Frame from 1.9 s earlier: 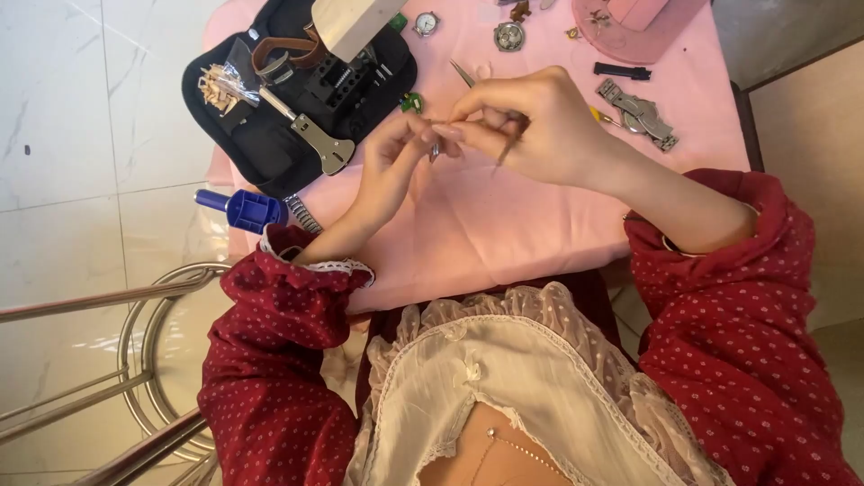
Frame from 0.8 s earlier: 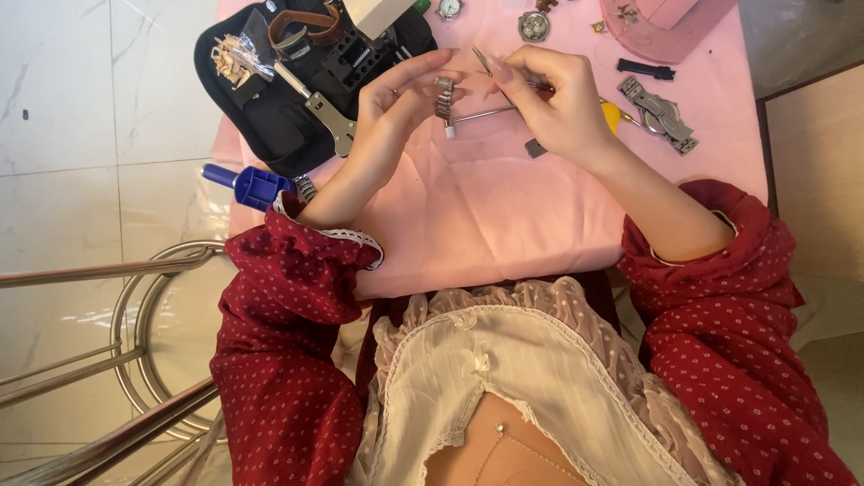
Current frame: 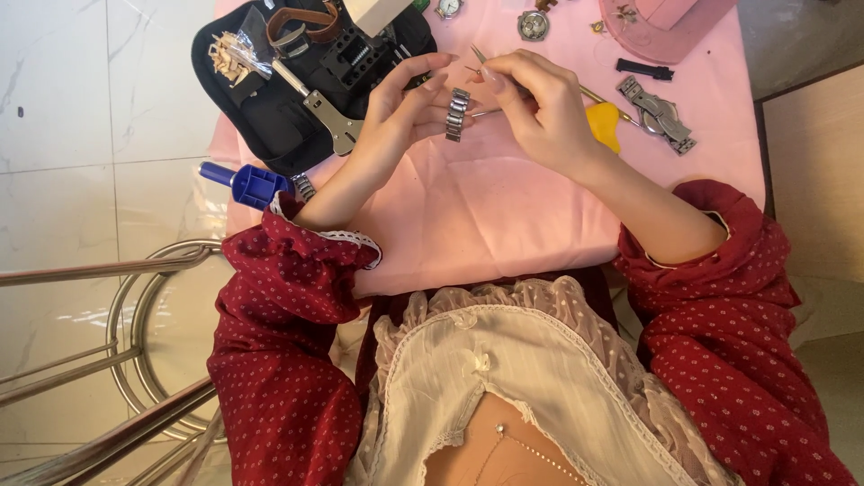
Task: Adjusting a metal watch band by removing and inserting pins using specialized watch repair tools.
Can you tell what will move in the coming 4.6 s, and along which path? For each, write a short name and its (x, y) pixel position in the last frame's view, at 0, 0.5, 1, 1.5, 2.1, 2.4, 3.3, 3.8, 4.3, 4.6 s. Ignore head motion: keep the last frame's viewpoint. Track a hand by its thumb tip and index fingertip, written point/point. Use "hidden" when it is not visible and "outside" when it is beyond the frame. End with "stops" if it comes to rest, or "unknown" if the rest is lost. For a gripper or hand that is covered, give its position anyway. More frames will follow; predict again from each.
short silver watch band piece: (456, 115) (449, 105) (447, 100) (449, 101) (448, 98) (447, 96) (439, 91) (448, 93) (446, 113) (446, 116)
slim steel pin tool: (513, 85) (500, 92) (498, 89) (499, 90) (494, 89) (494, 90) (501, 91) (504, 95) (506, 103) (507, 104)
left hand: (436, 83)/(454, 65) (453, 97)/(460, 81) (450, 93)/(455, 73) (438, 83)/(448, 70) (442, 88)/(442, 62) (444, 89)/(442, 65) (448, 94)/(450, 75) (447, 94)/(449, 74) (451, 100)/(455, 89) (450, 103)/(452, 91)
right hand: (490, 75)/(483, 81) (483, 87)/(479, 79) (485, 86)/(477, 80) (484, 87)/(481, 82) (481, 86)/(478, 81) (482, 88)/(479, 83) (482, 88)/(480, 87) (483, 92)/(483, 94) (475, 104)/(480, 103) (478, 99)/(480, 104)

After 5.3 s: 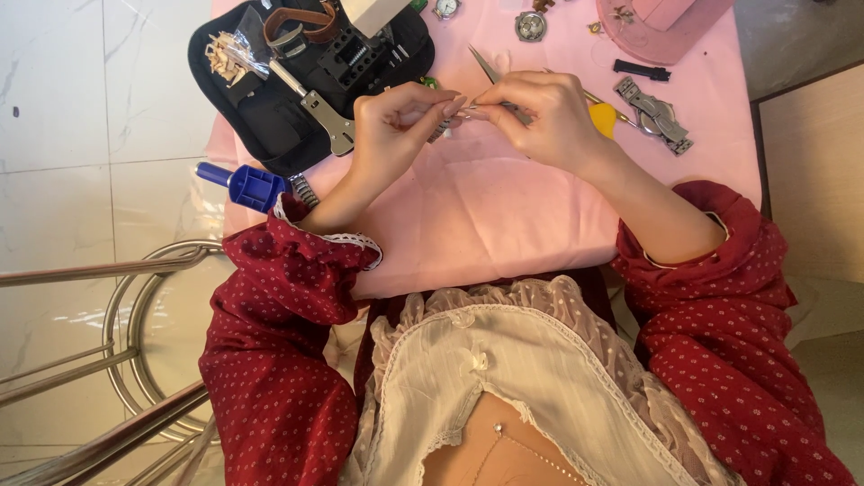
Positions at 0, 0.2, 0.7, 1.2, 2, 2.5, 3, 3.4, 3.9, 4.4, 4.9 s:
left hand: (453, 106)/(455, 101) (452, 104)/(453, 97) (449, 100)/(452, 94) (451, 104)/(452, 102) (437, 84)/(442, 80) (446, 92)/(444, 87) (445, 98)/(445, 96) (445, 95)/(444, 91) (450, 98)/(449, 97) (445, 92)/(444, 88) (448, 96)/(446, 75)

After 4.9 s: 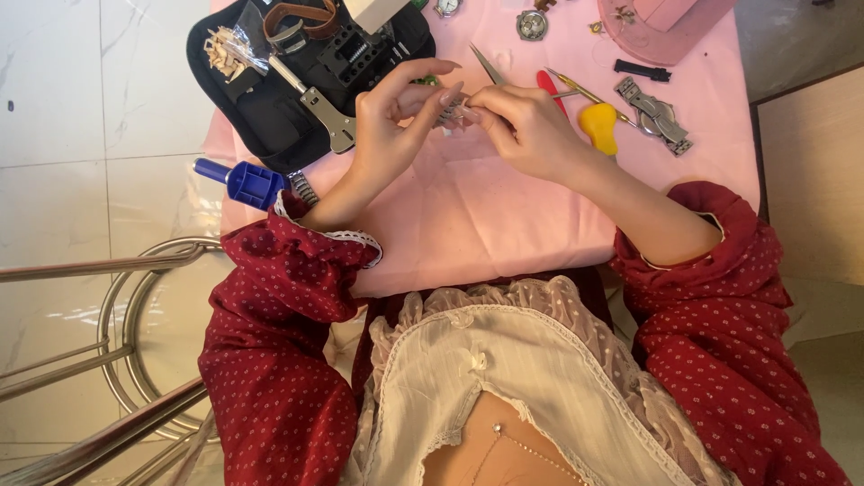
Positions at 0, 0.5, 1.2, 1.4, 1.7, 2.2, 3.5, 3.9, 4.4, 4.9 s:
left hand: (450, 94)/(449, 73) (446, 87)/(454, 90) (454, 92)/(454, 89) (453, 94)/(450, 95) (452, 89)/(449, 93) (451, 91)/(448, 92) (453, 101)/(448, 102) (453, 99)/(452, 96) (454, 101)/(449, 99) (453, 94)/(459, 89)
right hand: (475, 111)/(470, 113) (483, 100)/(475, 111) (486, 104)/(477, 115) (482, 107)/(475, 116) (484, 108)/(474, 118) (470, 107)/(472, 132) (479, 111)/(474, 130) (468, 107)/(470, 132) (474, 111)/(469, 121) (471, 108)/(464, 115)

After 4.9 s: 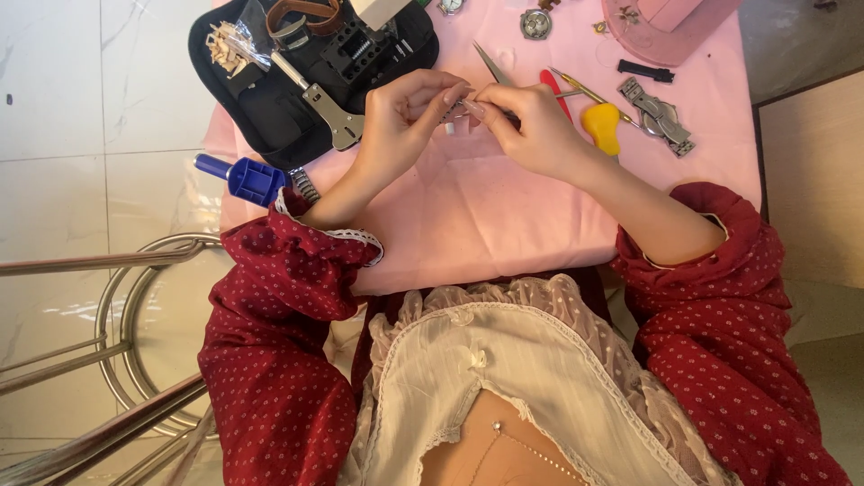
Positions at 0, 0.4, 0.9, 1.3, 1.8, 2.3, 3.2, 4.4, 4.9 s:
short silver watch band piece: (456, 109) (452, 111) (450, 111) (459, 126) (450, 148) (446, 153) hidden (448, 168) (444, 166)
slim steel pin tool: (505, 115) (502, 112) (498, 111) (503, 112) (499, 112) (497, 119) (492, 127) (495, 120) (497, 119)
left hand: (456, 93)/(462, 88) (453, 92)/(456, 89) (457, 121)/(463, 109) (463, 134)/(470, 113) (458, 152)/(449, 146) (456, 157)/(442, 148) (455, 154)/(446, 155) (442, 165)/(437, 151) (440, 167)/(429, 166)
right hand: (473, 107)/(467, 114) (474, 109)/(475, 109) (477, 116)/(486, 111) (480, 117)/(493, 112) (484, 115)/(493, 114) (472, 127)/(485, 118) (484, 134)/(485, 124) (483, 124)/(482, 117) (465, 129)/(464, 127)

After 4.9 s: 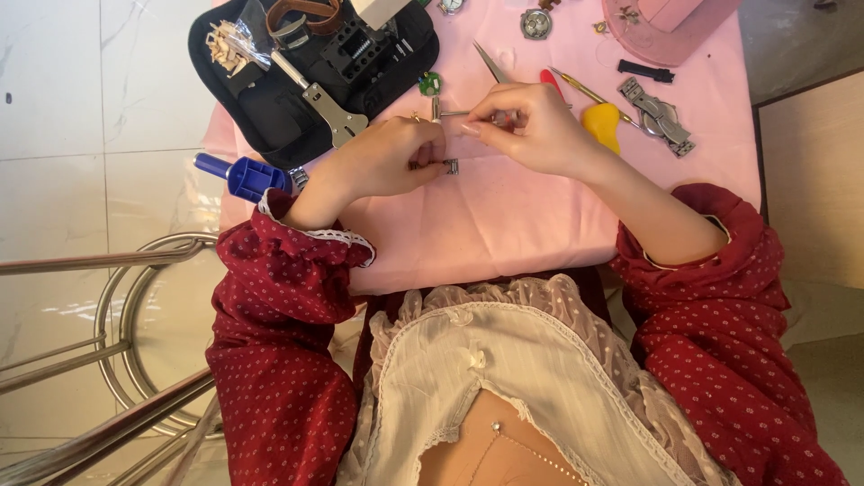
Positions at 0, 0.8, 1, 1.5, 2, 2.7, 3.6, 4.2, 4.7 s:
short silver watch band piece: (444, 166) (435, 167) (435, 167) (443, 169) (441, 169) (438, 168) (458, 162) (469, 116) (483, 130)
slim steel pin tool: (497, 119) (472, 139) (470, 140) (457, 139) (421, 147) (450, 130) (472, 120) (501, 100) (542, 145)
left hand: (440, 167)/(429, 165) (437, 178)/(435, 160) (436, 178)/(435, 159) (426, 172)/(431, 155) (427, 172)/(422, 162) (439, 186)/(435, 154) (449, 179)/(454, 138) (457, 137)/(440, 105) (465, 155)/(456, 137)
right hand: (466, 128)/(464, 126) (436, 147)/(458, 156) (431, 154)/(453, 160) (423, 157)/(439, 154) (420, 164)/(432, 158) (430, 153)/(448, 152) (458, 123)/(470, 137) (482, 121)/(471, 111) (487, 128)/(497, 104)

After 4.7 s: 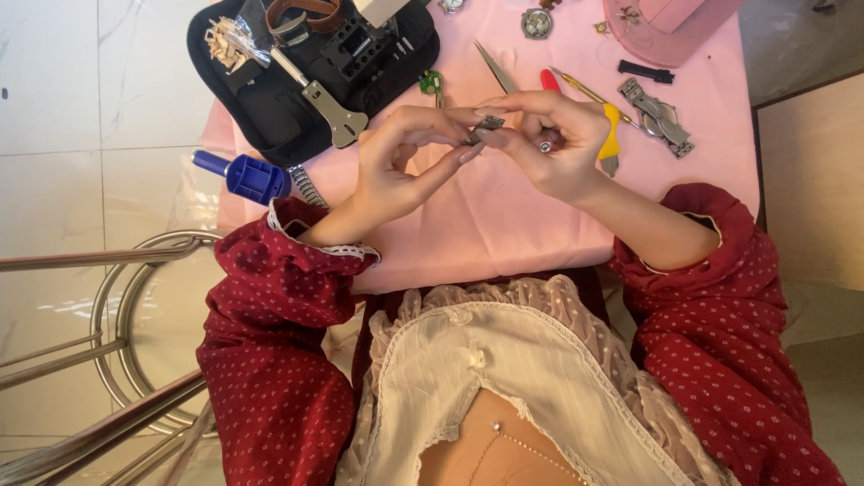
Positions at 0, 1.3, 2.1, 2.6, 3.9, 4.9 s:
short silver watch band piece: (485, 128) (482, 148) (480, 149) (480, 154) (484, 166) (475, 148)
left hand: (467, 153)/(458, 135) (471, 148)/(461, 140) (482, 162)/(472, 152) (482, 167)/(472, 165) (481, 169)/(473, 174) (478, 148)/(471, 161)
right hand: (489, 126)/(500, 102) (488, 126)/(492, 141) (477, 132)/(485, 150) (482, 135)/(496, 155) (477, 140)/(494, 164) (576, 187)/(498, 217)

